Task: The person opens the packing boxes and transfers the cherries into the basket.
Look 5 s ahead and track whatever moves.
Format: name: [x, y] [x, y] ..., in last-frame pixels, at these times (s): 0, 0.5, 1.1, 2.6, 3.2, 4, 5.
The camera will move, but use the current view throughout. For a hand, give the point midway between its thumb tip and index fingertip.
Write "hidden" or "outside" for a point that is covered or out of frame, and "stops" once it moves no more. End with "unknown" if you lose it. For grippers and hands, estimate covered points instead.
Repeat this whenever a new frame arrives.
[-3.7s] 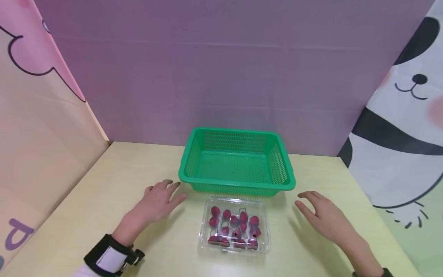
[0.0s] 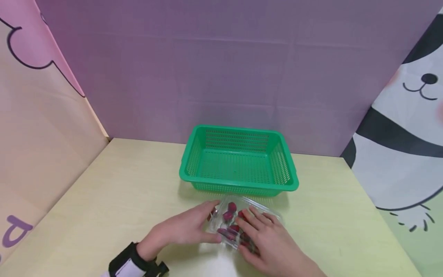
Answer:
left hand: [225, 218] [227, 219] [226, 222] [224, 216] [223, 214] [225, 214] [220, 211]
right hand: [238, 232] [239, 233] [236, 235] [238, 235] [238, 235] [241, 230] [263, 211]

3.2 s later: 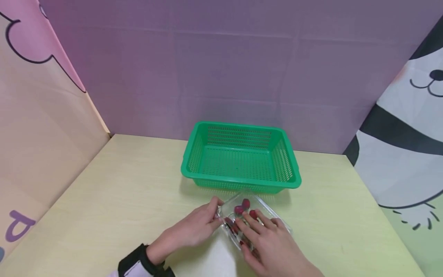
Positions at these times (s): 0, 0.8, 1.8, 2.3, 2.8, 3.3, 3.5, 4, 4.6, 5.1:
clear plastic clamshell box: [252, 225] [251, 225] [249, 231] [247, 232] [247, 229] stops
pair of red cherries: hidden hidden [262, 246] [252, 252] [242, 247] stops
pair of red cherries: hidden hidden [238, 252] [227, 250] [218, 241] stops
pair of red cherries: hidden hidden [251, 250] [241, 252] [230, 245] stops
left hand: [225, 212] [227, 211] [222, 208] [218, 203] [214, 198] stops
right hand: [240, 233] [243, 227] [266, 208] [283, 203] [296, 208] [302, 216] [306, 217] [309, 223] [306, 229] [301, 235]

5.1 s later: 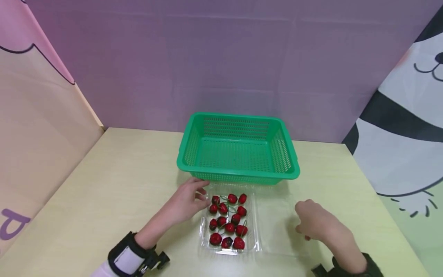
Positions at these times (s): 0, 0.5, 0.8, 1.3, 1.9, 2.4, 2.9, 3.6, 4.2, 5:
pair of red cherries: [240, 237] [240, 237] [240, 237] [240, 237] [240, 237] [240, 237] [240, 237] [243, 219] [248, 202] [255, 180]
left hand: [210, 192] [211, 192] [212, 189] [219, 192] [228, 208] [233, 218] [232, 222] [231, 219] [232, 226] [234, 223]
right hand: [299, 226] [297, 224] [289, 209] [270, 207] [252, 217] [244, 222] [246, 227] [252, 215] [260, 199] [271, 179]

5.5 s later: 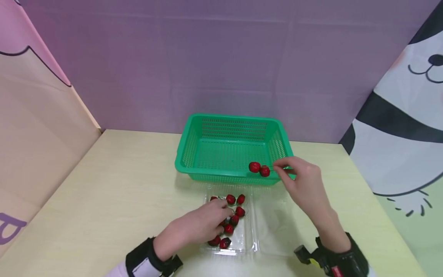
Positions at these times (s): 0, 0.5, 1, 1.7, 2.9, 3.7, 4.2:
pair of red cherries: [260, 169] [265, 166] [266, 169] [269, 171] [264, 171] stops
pair of red cherries: [214, 240] [214, 240] [214, 240] [213, 238] [221, 234] [225, 225] [227, 220]
left hand: [228, 225] [226, 227] [224, 229] [225, 225] [229, 222] [230, 214] [229, 209]
right hand: [276, 168] [280, 163] [279, 165] [276, 168] [277, 170] [273, 169] [265, 181]

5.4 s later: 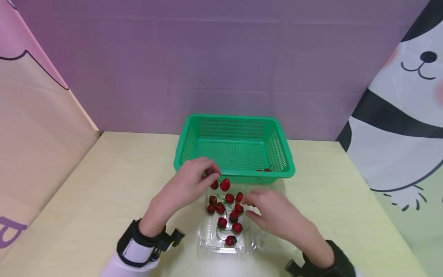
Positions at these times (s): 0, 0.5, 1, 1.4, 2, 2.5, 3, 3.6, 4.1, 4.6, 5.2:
pair of red cherries: [220, 185] [220, 177] [218, 167] [214, 162] [209, 164] [206, 164] [202, 165] stops
pair of red cherries: [234, 235] [234, 235] [234, 235] [234, 235] [233, 233] [233, 234] [232, 235] [232, 234] [230, 230] [233, 221] [240, 203]
left hand: [221, 176] [220, 169] [216, 160] [211, 156] [208, 157] [206, 158] [203, 159] [205, 158] [208, 160] [210, 161] [213, 163]
right hand: [246, 210] [240, 220] [237, 227] [239, 230] [238, 231] [237, 232] [237, 232] [237, 231] [236, 227] [239, 217] [245, 201]

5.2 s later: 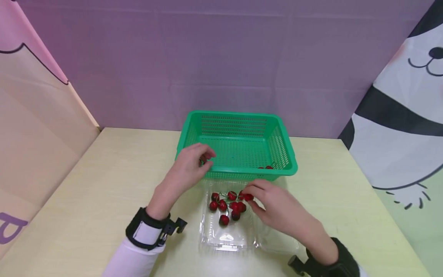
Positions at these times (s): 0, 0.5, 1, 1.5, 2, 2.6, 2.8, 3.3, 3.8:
pair of red cherries: [242, 202] [248, 193] [251, 185] [256, 176] [264, 167] [269, 160] [270, 161] [272, 165] [265, 165]
left hand: [215, 161] [220, 165] [224, 170] [228, 184] [228, 195] [225, 198] stops
right hand: [247, 199] [253, 191] [256, 182] [263, 174] [271, 166] [277, 161] stops

